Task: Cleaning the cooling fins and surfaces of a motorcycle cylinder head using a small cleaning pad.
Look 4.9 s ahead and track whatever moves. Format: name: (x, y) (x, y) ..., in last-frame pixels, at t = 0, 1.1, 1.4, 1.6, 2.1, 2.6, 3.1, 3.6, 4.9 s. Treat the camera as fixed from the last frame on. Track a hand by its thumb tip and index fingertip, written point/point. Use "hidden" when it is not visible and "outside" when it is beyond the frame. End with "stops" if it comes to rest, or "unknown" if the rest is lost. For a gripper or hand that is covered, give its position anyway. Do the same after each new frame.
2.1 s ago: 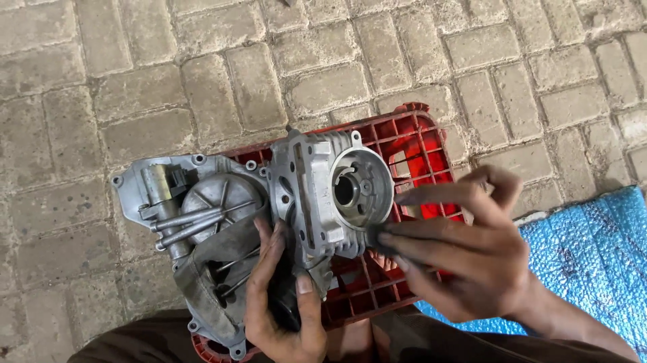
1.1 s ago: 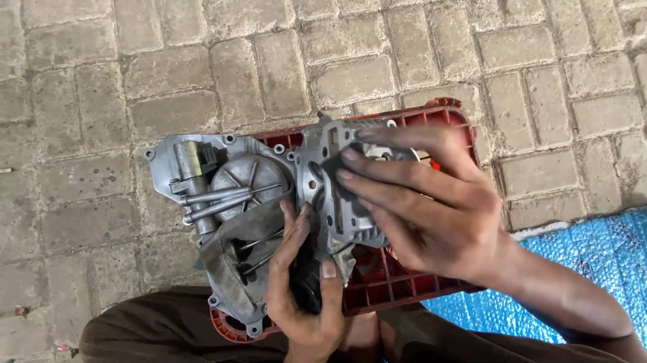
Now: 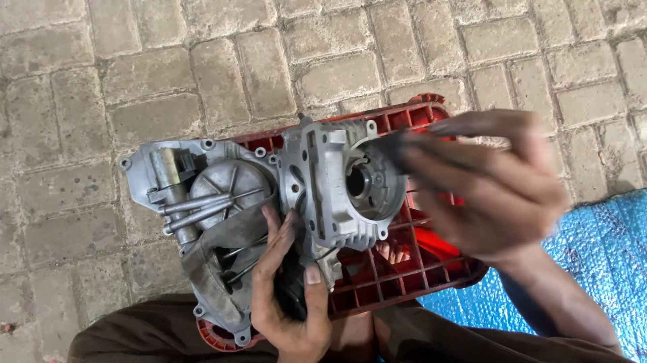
small dark cleaning pad: (389, 151) (360, 172) (357, 175) (385, 159) (356, 181) (357, 177) (393, 169) (384, 160) (428, 170)
right hand: (408, 160)/(409, 159) (369, 178)/(369, 165) (368, 180)/(364, 171) (387, 159)/(391, 152) (364, 186)/(362, 183) (364, 182)/(361, 176) (398, 176)/(392, 174) (390, 172)/(393, 178) (443, 164)/(454, 138)

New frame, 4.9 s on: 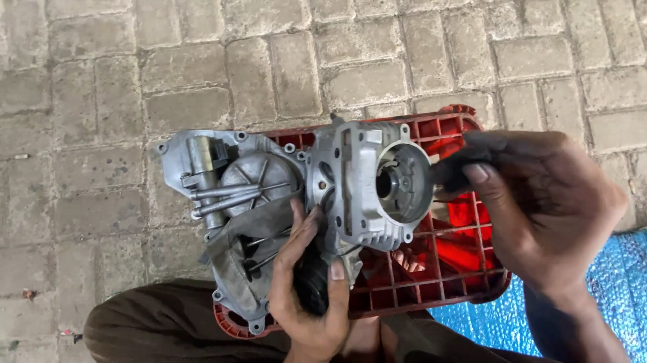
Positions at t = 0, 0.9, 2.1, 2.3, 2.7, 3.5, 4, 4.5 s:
silver finned motorcycle cylinder head: (364, 190) (359, 188) (359, 189) (361, 189) (361, 191) (353, 201) (355, 195) (360, 193)
small dark cleaning pad: (455, 169) (465, 229) (354, 270) (354, 253) (355, 268) (347, 264) (346, 271) (354, 279)
left hand: (337, 267)/(316, 227) (333, 278)/(310, 223) (328, 286)/(310, 229) (326, 300)/(313, 228) (322, 288)/(308, 230) (336, 331)/(283, 228) (293, 262)/(276, 229) (296, 257)/(288, 225)
right hand: (470, 164)/(484, 139) (482, 240)/(472, 218) (363, 285)/(349, 274) (367, 267)/(352, 252) (361, 281)/(352, 272) (359, 286)/(346, 266) (353, 296)/(346, 280) (366, 298)/(356, 285)

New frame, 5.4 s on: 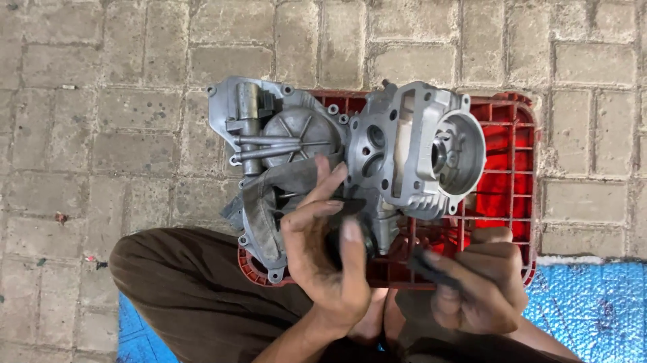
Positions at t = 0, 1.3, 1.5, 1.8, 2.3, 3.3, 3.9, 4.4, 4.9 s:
silver finned motorcycle cylinder head: (409, 156) (470, 133) (543, 129) (601, 187) (533, 190) (547, 187) (518, 193) (446, 211) (433, 212)
small dark cleaning pad: (430, 268) (468, 178) (474, 176) (518, 183) (518, 174) (512, 179) (526, 178) (542, 178) (425, 162)
left hand: (354, 228)/(341, 210) (546, 124)/(529, 144) (584, 78)/(519, 121) outside/(599, 122) outside/(495, 79) outside/(568, 154) (421, 65)/(415, 159) (381, 131)/(398, 133) (406, 122)/(383, 159)
right hand: (441, 276)/(433, 255) (460, 190)/(464, 172) (481, 191)/(487, 173) (527, 199)/(530, 187) (524, 189)/(526, 180) (521, 192)/(518, 179) (535, 188)/(534, 181) (549, 190)/(550, 182) (435, 196)/(435, 189)

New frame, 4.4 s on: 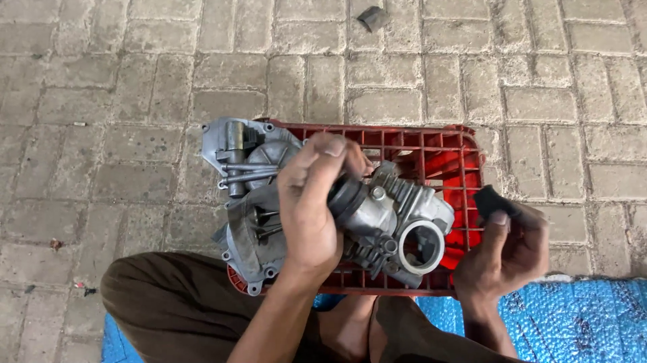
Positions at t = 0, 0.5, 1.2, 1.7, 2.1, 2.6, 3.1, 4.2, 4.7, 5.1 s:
silver finned motorcycle cylinder head: (392, 222) (384, 224) (389, 214) (390, 221) (395, 223) (394, 222) (388, 212) (380, 210) (372, 211) (373, 214)
small dark cleaning pad: (495, 205) (386, 187) (396, 219) (395, 224) (439, 234) (463, 221) (529, 204) (378, 213) (359, 220) (353, 223)
left hand: (338, 158)/(353, 160) (361, 152)/(343, 181) (354, 157)/(337, 188) (352, 166)/(341, 194) (349, 166)/(330, 196) (349, 175)/(346, 185) (315, 212)/(319, 167) (343, 229)/(343, 187) (334, 223)/(335, 186) (334, 225)/(334, 190)
right hand: (501, 214)/(502, 208) (396, 216)/(395, 210) (413, 242)/(398, 231) (411, 243)/(396, 238) (453, 240)/(449, 241) (467, 230)/(471, 230) (551, 209)/(545, 185) (416, 229)/(360, 192) (395, 246)/(356, 196) (384, 225)/(340, 188)

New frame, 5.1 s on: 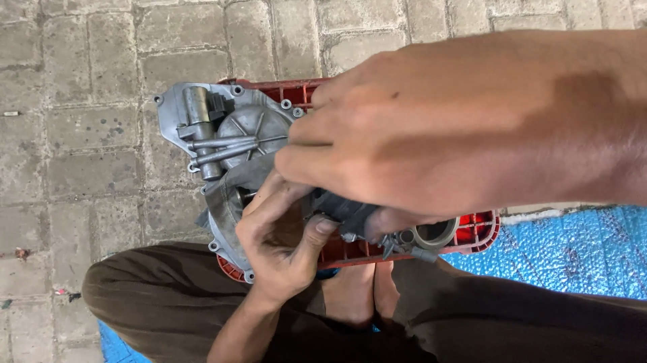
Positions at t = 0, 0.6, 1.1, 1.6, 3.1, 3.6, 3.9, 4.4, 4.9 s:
silver finned motorcycle cylinder head: (379, 202) (386, 192) (386, 192) (377, 203) (387, 202) (384, 208) (384, 210) (399, 207) (416, 194)
small dark cleaning pad: (359, 217) (377, 199) (381, 194) (346, 199) (354, 217) (356, 224) (349, 224) (376, 227) (424, 251)
left hand: (335, 220)/(328, 178) (338, 219)/(327, 175) (338, 219)/(330, 171) (323, 222)/(317, 164) (364, 237)/(318, 180) (366, 244)/(334, 194) (355, 241)/(334, 204) (344, 229)/(357, 193) (407, 248)/(412, 216)
right hand: (394, 213)/(338, 178) (436, 199)/(362, 180) (413, 210)/(355, 166) (354, 193)/(347, 168) (369, 214)/(380, 177) (382, 216)/(373, 190) (370, 213)/(367, 197) (421, 231)/(383, 194) (468, 266)/(449, 210)

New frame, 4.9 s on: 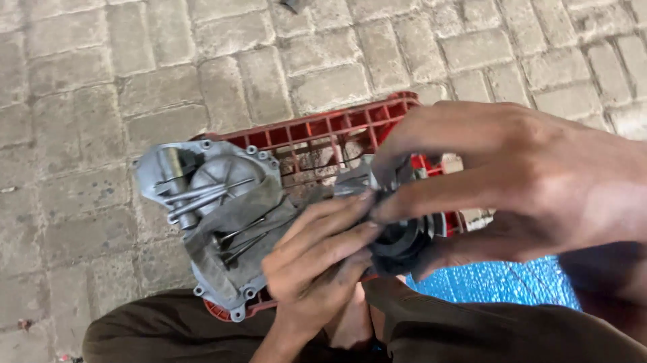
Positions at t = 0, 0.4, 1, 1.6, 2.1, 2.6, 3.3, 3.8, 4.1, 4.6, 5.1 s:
silver finned motorcycle cylinder head: (379, 207) (403, 207) (388, 200) (342, 142) (363, 153) (361, 155) (367, 149) (324, 177) (332, 170) (337, 169) (346, 172)
small dark cleaning pad: (389, 262) (406, 277) (279, 230) (288, 229) (359, 238) (359, 215) (376, 186) (337, 224) (354, 211) (347, 223) (363, 211)
left hand: (379, 259)/(377, 228) (393, 276)/(387, 268) (284, 244)/(270, 241) (293, 240)/(284, 241) (360, 256)/(348, 245) (364, 225)/(337, 231) (383, 192)/(323, 180) (336, 233)/(279, 208) (354, 219)/(283, 206) (347, 232)/(280, 212) (365, 222)/(301, 196)
right hand: (431, 274)/(405, 221) (456, 292)/(430, 216) (435, 225)/(430, 187) (394, 199)/(411, 168) (393, 252)/(416, 212) (400, 270)/(414, 210) (388, 261)/(408, 217) (362, 265)/(369, 250) (380, 248)/(384, 231) (382, 259)/(404, 223) (387, 260)/(409, 224)

